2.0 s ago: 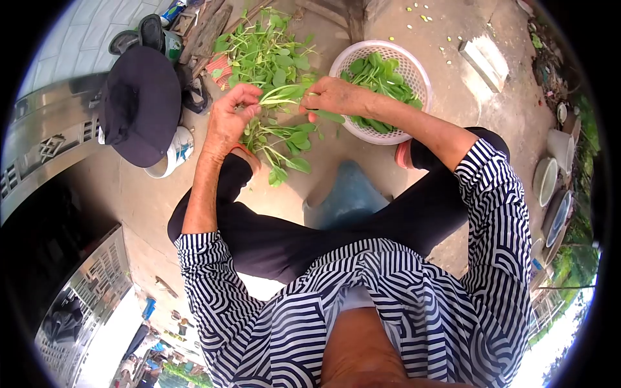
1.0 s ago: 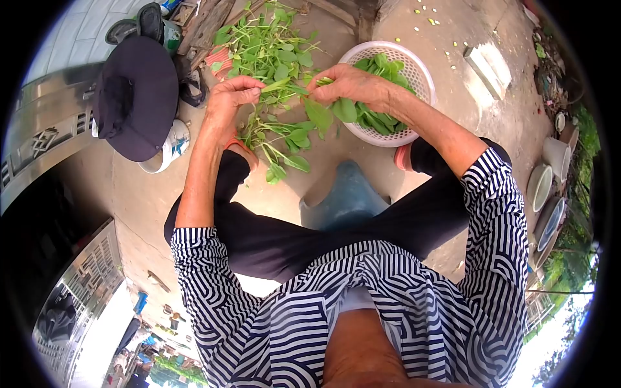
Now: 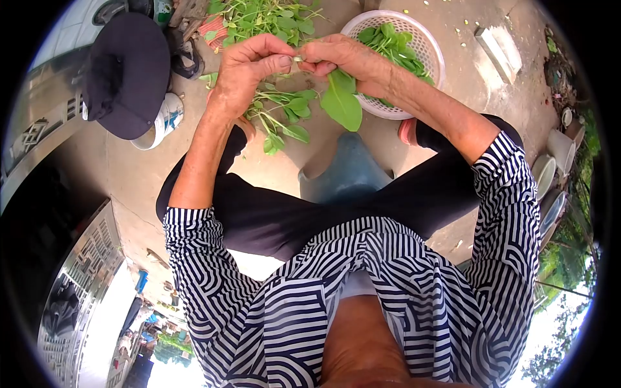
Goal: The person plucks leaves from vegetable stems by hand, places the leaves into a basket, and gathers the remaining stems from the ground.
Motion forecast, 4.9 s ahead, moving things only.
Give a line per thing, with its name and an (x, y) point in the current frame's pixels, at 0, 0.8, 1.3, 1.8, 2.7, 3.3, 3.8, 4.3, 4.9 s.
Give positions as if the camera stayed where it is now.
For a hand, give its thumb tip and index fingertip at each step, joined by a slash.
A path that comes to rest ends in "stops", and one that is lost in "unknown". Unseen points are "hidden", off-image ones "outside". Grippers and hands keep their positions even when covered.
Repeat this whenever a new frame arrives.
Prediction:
leafy vegetable stalk: hidden (286, 131) (296, 100) (298, 75) (282, 59) (287, 67) (312, 89) (285, 87) hidden
handful of plucked green leaves: (341, 101) (356, 66) (359, 77) (348, 84) (352, 89) (362, 66) (349, 105) (340, 85) (349, 76)
left hand: (288, 60)/(290, 54) (270, 120)/(276, 116) (273, 96)/(279, 93) (273, 80)/(278, 77) (259, 55)/(265, 53) (279, 67)/(278, 68) (312, 96)/(309, 93) (287, 59)/(293, 63) (257, 105)/(256, 108)
right hand: (305, 56)/(313, 72) (327, 26)/(321, 38) (319, 32)/(321, 46) (327, 78)/(325, 69) (317, 59)/(313, 72) (343, 29)/(343, 41) (320, 95)/(328, 90) (317, 48)/(320, 61) (329, 44)/(319, 53)

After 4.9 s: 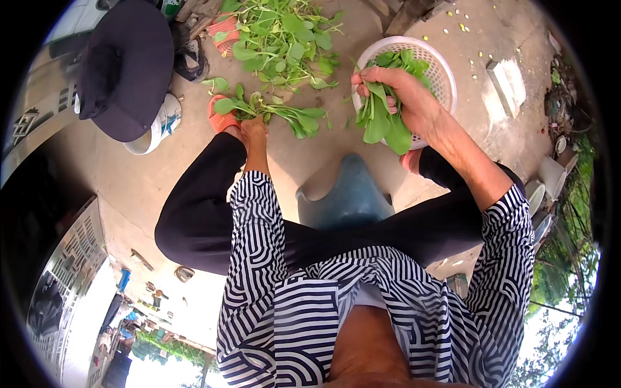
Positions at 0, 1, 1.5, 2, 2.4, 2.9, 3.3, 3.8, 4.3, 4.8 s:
leafy vegetable stalk: (244, 107) (229, 3) (270, 4) (343, 69) (331, 77) (330, 73) (339, 97) (289, 18) hidden hidden
handful of plucked green leaves: (382, 114) (403, 117) (406, 94) (424, 103) (409, 117) (410, 89) (391, 124) (398, 108) (397, 116) (401, 117)
left hand: (263, 117)/(261, 120) (223, 46)/(228, 29) (255, 42)/(261, 33) (306, 74)/(313, 68) (305, 75)/(304, 69) (300, 77)/(301, 72) (335, 97)/(333, 91) (297, 28)/(297, 14) (269, 100)/(270, 98) (255, 99)/(256, 99)
right hand: (368, 77)/(355, 84) (369, 76)/(366, 88) (380, 52)/(377, 66) (379, 60)/(371, 57) (371, 92)/(370, 93) (392, 42)/(387, 53) (348, 104)/(345, 106) (377, 60)/(370, 68) (369, 84)/(363, 90) (367, 80)/(361, 85)

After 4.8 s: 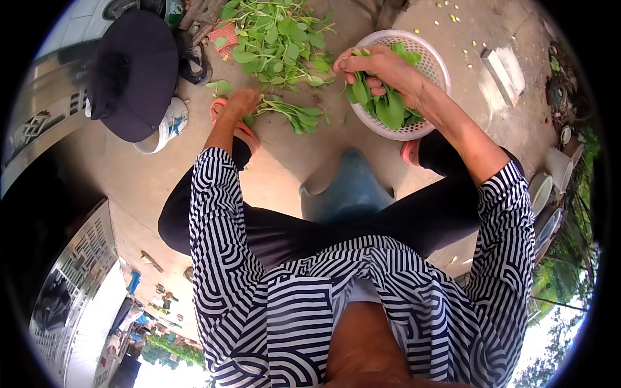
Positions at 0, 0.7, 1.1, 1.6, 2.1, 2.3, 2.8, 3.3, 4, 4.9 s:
leafy vegetable stalk: (293, 113) (294, 106) (316, 84) (376, 105) (351, 83) (337, 87) (347, 109) (341, 95) hidden hidden
handful of plucked green leaves: (380, 99) (387, 98) (380, 99) (371, 108) (385, 104) (382, 106) (379, 94) (363, 112) (390, 94) (390, 94)
left hand: (254, 99)/(256, 99) (265, 107)/(265, 106) (272, 88)/(274, 83) (282, 84)/(280, 74) (283, 82)/(283, 73) (284, 85)/(286, 76) (300, 90)/(300, 82) (325, 90)/(322, 85) (250, 44)/(252, 38) (334, 60)/(319, 66)
right hand: (343, 66)/(340, 73) (353, 63)/(348, 68) (341, 76)/(340, 80) (339, 99)/(338, 100) (346, 66)/(344, 54) (345, 83)/(344, 72) (348, 61)/(347, 72) (330, 89)/(336, 91) (399, 83)/(397, 61) (403, 77)/(399, 71)

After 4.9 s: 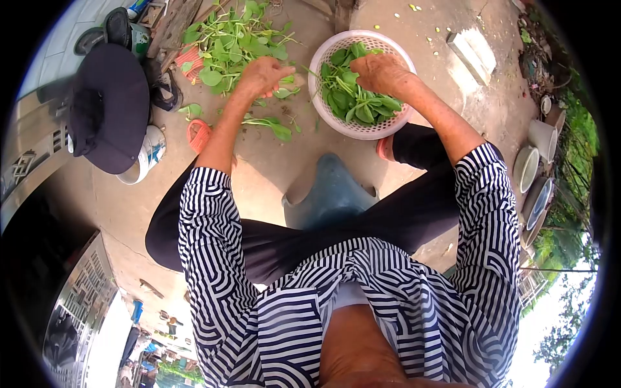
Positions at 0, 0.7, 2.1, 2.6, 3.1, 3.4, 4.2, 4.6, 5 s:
leafy vegetable stalk: (269, 124) (269, 124) (273, 94) (274, 97) (273, 103) (268, 99) (274, 101) (273, 106) (241, 63)
small handful of plucked green leaves: hidden hidden hidden hidden (314, 110) (316, 96) (319, 124) (321, 142) (358, 69)
left hand: (293, 70)/(280, 79) (208, 59)/(200, 53) (244, 98)/(246, 99) (243, 97)/(244, 101) (251, 102)/(250, 107) (250, 104)/(248, 110) (267, 102)/(264, 98) (263, 106)/(269, 104) (242, 66)/(245, 65)
right hand: (363, 76)/(359, 70) (353, 75)/(347, 66) (304, 97)/(301, 84) (298, 97)/(301, 94) (305, 100)/(311, 98) (300, 84)/(299, 94) (282, 102)/(284, 106) (293, 96)/(302, 106) (358, 68)/(359, 54)

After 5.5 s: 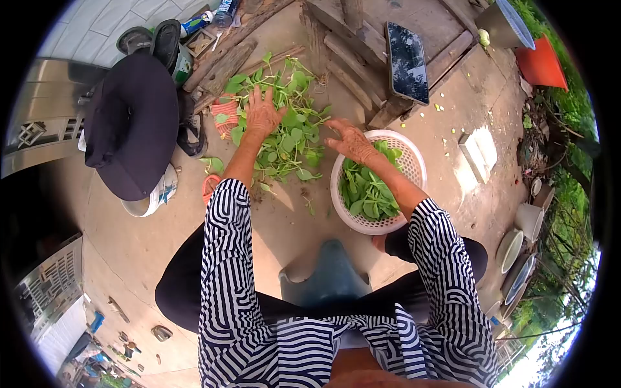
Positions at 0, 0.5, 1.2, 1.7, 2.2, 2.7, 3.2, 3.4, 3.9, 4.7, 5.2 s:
bunch of leafy vegetable stems: (281, 121) (281, 121) (282, 166) (285, 170) (281, 170) (282, 169) (288, 168) (285, 169) (276, 183) (281, 253) (280, 194)
left hand: (286, 109)/(268, 86) (285, 95)/(263, 80) (272, 146)/(273, 136) (295, 207)/(297, 186) (289, 182)/(292, 170) (275, 160)/(264, 139) (283, 171)/(268, 170) (279, 169)/(274, 173) (267, 196)/(275, 190) (277, 183)/(275, 191) (222, 175)/(222, 175)
right hand: (330, 142)/(328, 124) (281, 75)/(288, 55) (288, 148)/(282, 129) (307, 188)/(303, 176) (290, 156)/(294, 126) (296, 176)/(303, 145) (293, 178)/(308, 164) (281, 176)/(292, 161) (269, 190)/(271, 178) (301, 259)/(287, 233) (289, 213)/(288, 194)

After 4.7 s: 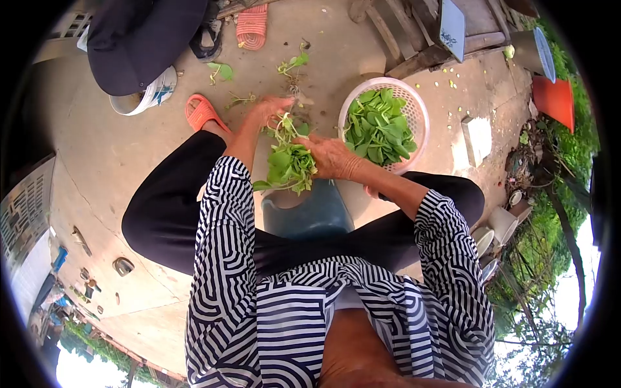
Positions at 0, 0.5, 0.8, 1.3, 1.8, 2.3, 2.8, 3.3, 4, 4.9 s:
bunch of leafy vegetable stems: (289, 160) (297, 105) (335, 88) (340, 92) (345, 89) (327, 143) (330, 153) (331, 154) (371, 117) (369, 118)
small clump of leaf and stem scraps: hidden hidden (278, 123) (278, 123) (278, 123) (296, 103) (309, 110) (280, 121) (295, 126) (270, 116)
left hand: (289, 98)/(283, 107) (228, 84)/(227, 84) (192, 66)/(191, 68) (69, 206)/(68, 210) (214, 73)/(207, 69) (299, 106)/(296, 91) (328, 84)/(325, 67) (269, 107)/(270, 95) (304, 140)/(302, 118) (259, 128)/(264, 109)
right hand: (305, 174)/(297, 142) (299, 126)/(300, 109) (323, 91)/(325, 88) (330, 88)/(328, 85) (339, 89)/(327, 90) (327, 162)/(322, 147) (332, 176)/(326, 158) (333, 176)/(326, 158) (369, 128)/(360, 120) (367, 128)/(355, 121)

